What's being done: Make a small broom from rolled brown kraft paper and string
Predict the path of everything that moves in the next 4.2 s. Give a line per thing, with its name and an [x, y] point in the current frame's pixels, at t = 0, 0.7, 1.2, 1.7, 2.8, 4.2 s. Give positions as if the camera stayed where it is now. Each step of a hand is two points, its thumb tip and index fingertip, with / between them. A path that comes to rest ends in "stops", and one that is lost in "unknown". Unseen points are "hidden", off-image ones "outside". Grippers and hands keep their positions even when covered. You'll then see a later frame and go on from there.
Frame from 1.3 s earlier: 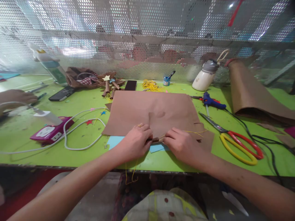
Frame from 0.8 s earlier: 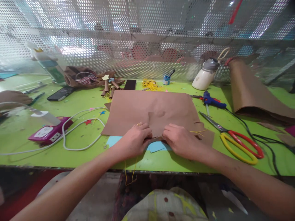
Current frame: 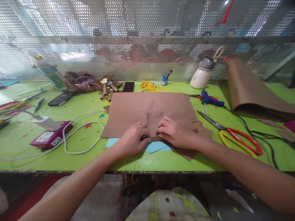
brown kraft paper roll with yellow string: [155, 139] [156, 138] [158, 137] [161, 136] [161, 133] [160, 129]
left hand: [151, 139]/[149, 142] [149, 139]/[148, 137] [151, 141]/[152, 140] [154, 137]/[152, 139] [152, 131]/[151, 134] [152, 130]/[152, 129]
right hand: [160, 134]/[161, 137] [160, 135]/[163, 138] [161, 132]/[159, 133] [175, 137]/[172, 135] [180, 132]/[178, 132] [177, 127]/[174, 129]

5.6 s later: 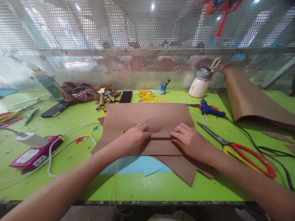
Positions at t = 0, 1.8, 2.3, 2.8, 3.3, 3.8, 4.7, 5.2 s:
brown kraft paper roll with yellow string: [159, 138] [155, 150] [156, 148] [154, 148] [152, 148] [154, 148] stops
left hand: [149, 139]/[146, 142] [137, 149]/[139, 154] [139, 147]/[139, 153] [142, 147]/[139, 152] [140, 148]/[137, 153] [139, 147]/[138, 152] [141, 150]/[139, 154] [141, 152]/[141, 155]
right hand: [174, 139]/[173, 140] [173, 152]/[170, 154] [175, 150]/[172, 152] [175, 151]/[170, 150] [175, 148]/[169, 149] [176, 147]/[177, 150] [188, 155]/[181, 143] [187, 150]/[180, 146]

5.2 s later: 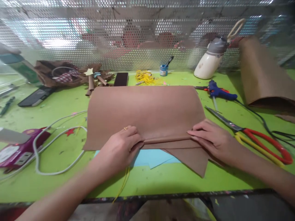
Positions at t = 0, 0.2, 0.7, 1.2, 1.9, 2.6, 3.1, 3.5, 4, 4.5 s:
blue hot glue gun: [219, 92] [219, 92] [219, 92] [219, 92] [219, 92] [214, 89] [214, 101] [215, 117] [217, 152] [184, 172]
left hand: [143, 143]/[143, 145] [143, 145]/[142, 148] [143, 145]/[141, 147] [145, 145]/[146, 146] [142, 143]/[142, 147] [141, 142]/[142, 146] [142, 143]/[144, 147] [143, 145]/[144, 145] [142, 145]/[142, 148] [142, 144]/[140, 152]
right hand: [195, 138]/[187, 134] [194, 136]/[186, 133] [190, 140]/[180, 137] [188, 140]/[179, 137] [201, 132]/[194, 131] [218, 95]/[216, 91] unknown

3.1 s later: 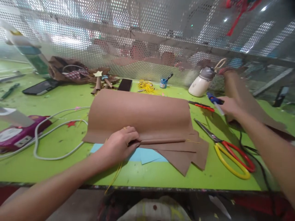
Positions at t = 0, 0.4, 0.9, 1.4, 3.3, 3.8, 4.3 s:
blue hot glue gun: [203, 115] [201, 127] [199, 153] [171, 166] hidden hidden hidden
left hand: [138, 141]/[139, 145] [139, 143]/[140, 144] [138, 143]/[138, 146] [138, 142]/[135, 149] [135, 152]/[140, 153] [136, 151]/[140, 152] [136, 148]/[142, 149]

